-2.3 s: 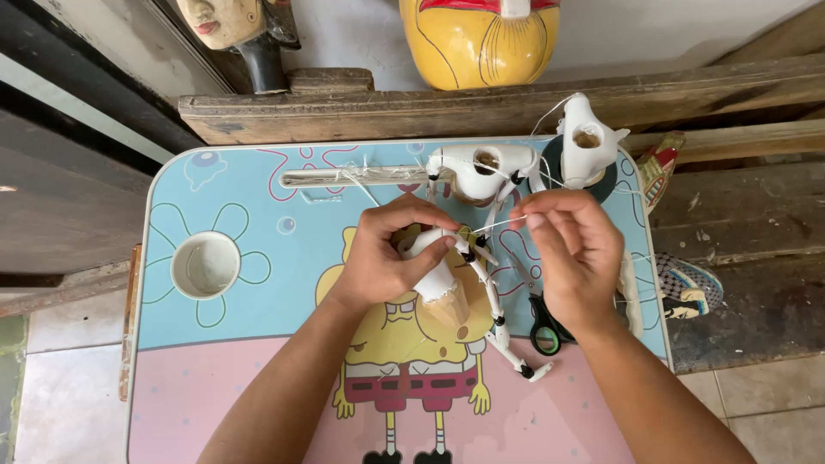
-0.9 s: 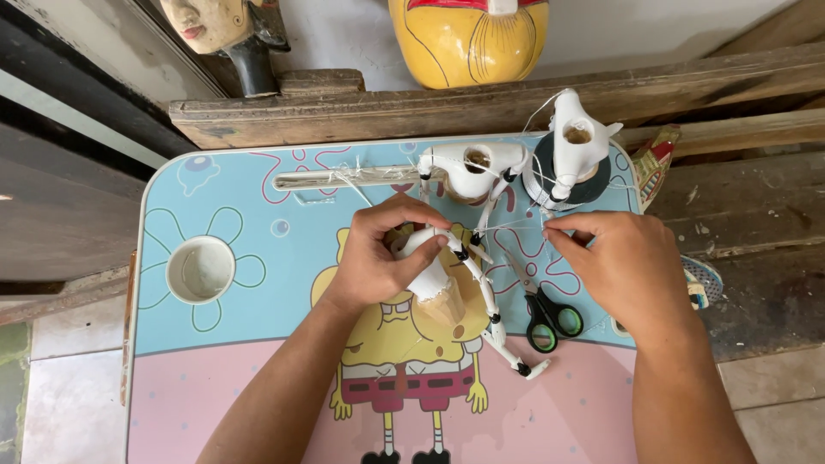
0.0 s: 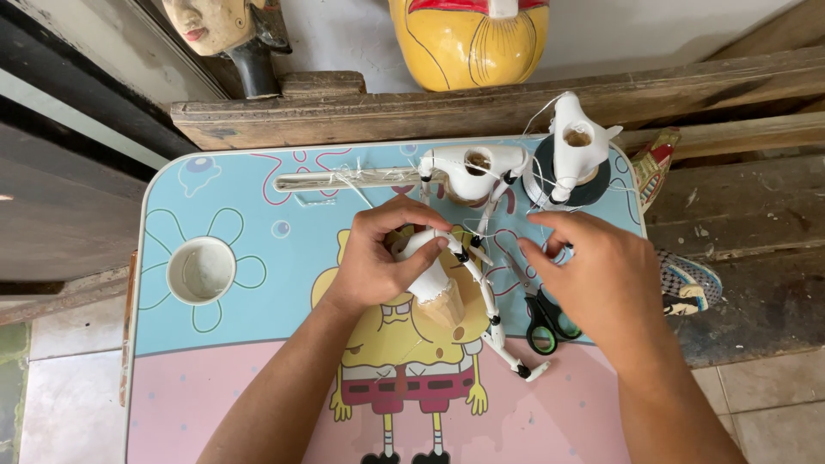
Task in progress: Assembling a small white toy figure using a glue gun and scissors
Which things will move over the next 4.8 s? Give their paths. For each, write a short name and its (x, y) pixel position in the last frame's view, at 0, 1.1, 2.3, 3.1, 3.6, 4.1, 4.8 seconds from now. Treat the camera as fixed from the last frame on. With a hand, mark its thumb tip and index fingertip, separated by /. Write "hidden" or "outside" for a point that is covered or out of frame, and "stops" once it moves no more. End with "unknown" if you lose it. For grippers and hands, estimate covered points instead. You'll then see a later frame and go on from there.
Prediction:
thin white string: (496, 232) (473, 236) (484, 240) (514, 260) (520, 242) (515, 230) (524, 240)
right hand: (523, 244)/(530, 218) (486, 240)/(491, 239) (491, 264)/(476, 265) (533, 279)/(529, 283) (516, 259)/(508, 252) (547, 244)/(537, 239) (552, 264)/(547, 259)

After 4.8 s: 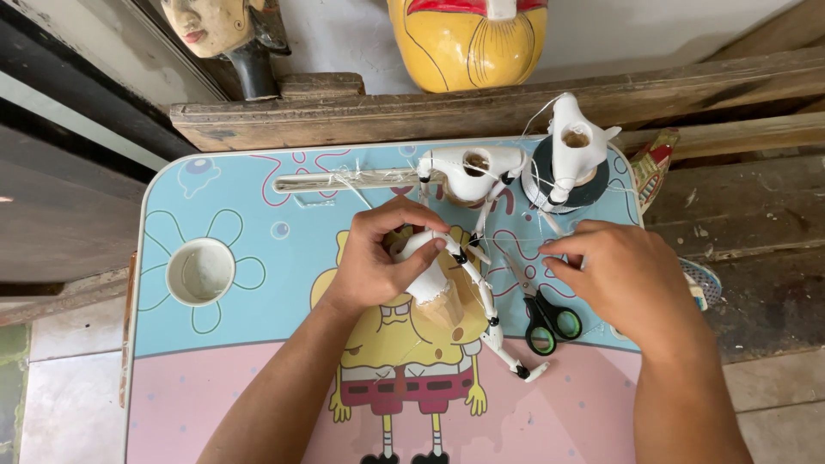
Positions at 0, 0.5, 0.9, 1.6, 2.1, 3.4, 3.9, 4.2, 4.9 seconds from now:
thin white string: (522, 241) (523, 245) (481, 254) (466, 238) stops
right hand: (550, 265)/(545, 259) (549, 256)/(549, 258) (507, 263)/(500, 260) (481, 240)/(474, 239) (479, 238)/(471, 239) (480, 236)/(471, 233) (479, 238)/(469, 238) stops

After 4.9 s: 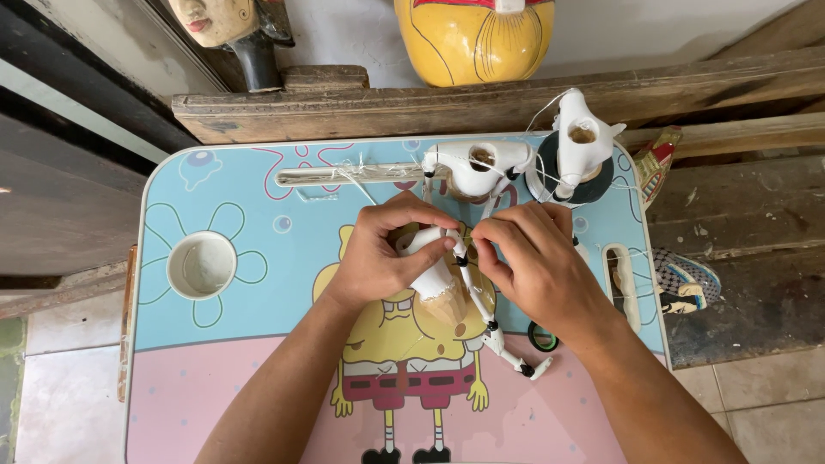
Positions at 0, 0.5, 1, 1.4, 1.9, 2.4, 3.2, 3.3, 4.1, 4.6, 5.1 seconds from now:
white puppet arm with black joints: (473, 293) (474, 293) (474, 294) (474, 292) (475, 294) (474, 293) (483, 281) (482, 281) (478, 278) (471, 272) (458, 274)
thin white string: (468, 233) (464, 233) hidden hidden hidden hidden hidden hidden hidden hidden (486, 240)
left hand: (453, 242)/(454, 222) (451, 244)/(455, 224) (452, 243)/(455, 223) (457, 249)/(456, 223) (459, 249)/(460, 225) (460, 250)/(460, 227) (455, 244)/(454, 226) (454, 239)/(456, 230) (456, 242)/(460, 240) stops
right hand: (485, 231)/(476, 237) (476, 236)/(468, 238) (476, 237)/(465, 234) (477, 237)/(467, 232) (470, 247)/(465, 234) (480, 247)/(471, 239) (474, 244)/(469, 229) (474, 245)/(469, 232) (474, 239)/(472, 222) (506, 247)/(475, 212) (477, 250)/(465, 221)

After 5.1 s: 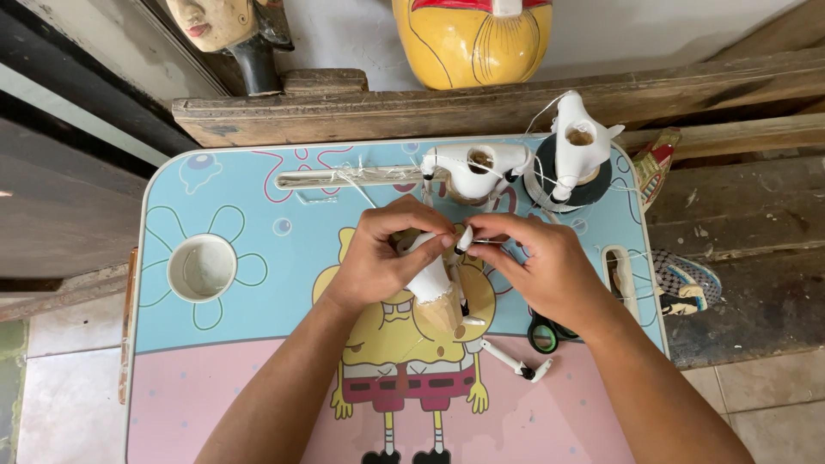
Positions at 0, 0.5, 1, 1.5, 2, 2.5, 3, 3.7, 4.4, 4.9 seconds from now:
thin white string: (485, 241) (487, 235) (491, 229) (510, 227) (521, 226) (522, 232) (513, 231) (519, 234) (505, 237) hidden
white puppet figure on a dark thread spool: (577, 155) (577, 155) (577, 155) (577, 155) (577, 155) (578, 159) (575, 172) stops
right hand: (476, 251)/(463, 222) (502, 246)/(491, 212) (511, 233)/(502, 220) (552, 226)/(547, 217) (567, 225)/(560, 221) (574, 236)/(568, 230) (556, 240)/(550, 231) (576, 244)/(577, 240) (578, 253)/(596, 241) (466, 273)/(464, 220)

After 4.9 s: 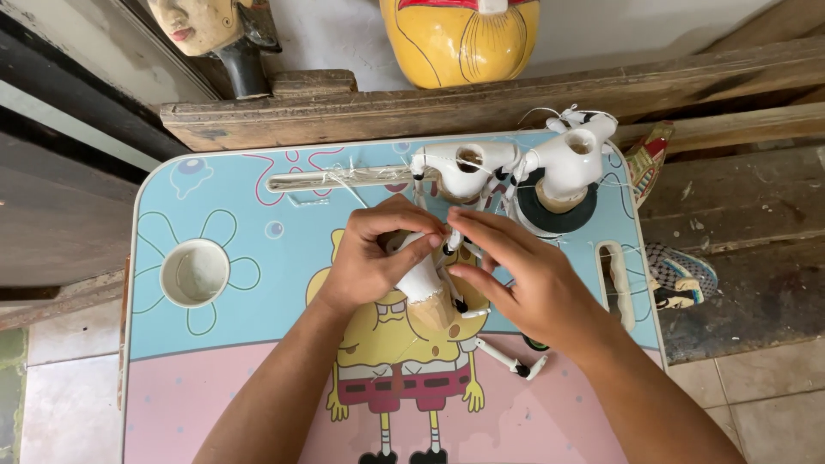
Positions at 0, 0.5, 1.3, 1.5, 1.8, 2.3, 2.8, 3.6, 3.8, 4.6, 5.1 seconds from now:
white puppet arm with black joints: (449, 277) (449, 283) (462, 282) (461, 278) (456, 283) (456, 283) (465, 280) stops
left hand: (440, 239)/(441, 237) (441, 243)/(444, 243) (437, 239)/(442, 241) (439, 240)/(443, 243) (442, 242)/(444, 244) (441, 257)/(437, 209) (441, 257)/(440, 233) (444, 255)/(441, 230) stops
right hand: (458, 273)/(453, 220) (457, 251)/(451, 230) (480, 236)/(469, 225) (474, 240)/(464, 225) (453, 253)/(447, 229) (462, 233)/(460, 220) (468, 234)/(463, 239) (466, 236)/(463, 243) (466, 235)/(461, 241) (466, 234)/(458, 242) (464, 232)/(458, 236)

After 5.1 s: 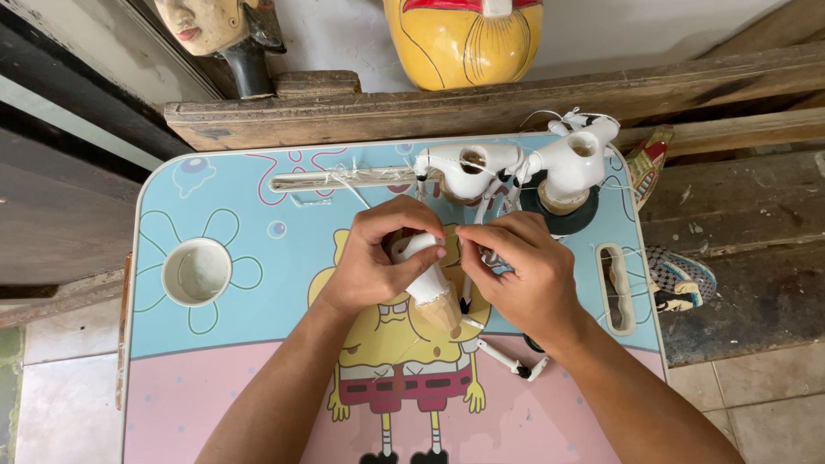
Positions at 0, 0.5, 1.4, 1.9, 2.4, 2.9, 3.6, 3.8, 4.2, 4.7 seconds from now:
thin white string: (451, 231) (449, 233) (447, 232) hidden hidden hidden (469, 240) (457, 234) stops
left hand: (446, 250)/(450, 233) (445, 253)/(447, 237) (446, 251)/(448, 228) (447, 251)/(447, 228) (448, 252)/(448, 229) (448, 252)/(448, 229) (446, 251)/(441, 215) (446, 251)/(441, 218) (448, 252)/(443, 224) (449, 253)/(444, 225)
right hand: (468, 232)/(461, 236) (462, 235)/(461, 238) (460, 234)/(457, 239) (456, 233)/(453, 237) (458, 232)/(450, 239) (461, 230)/(452, 240) (459, 250)/(461, 231) (471, 239)/(467, 236) stops

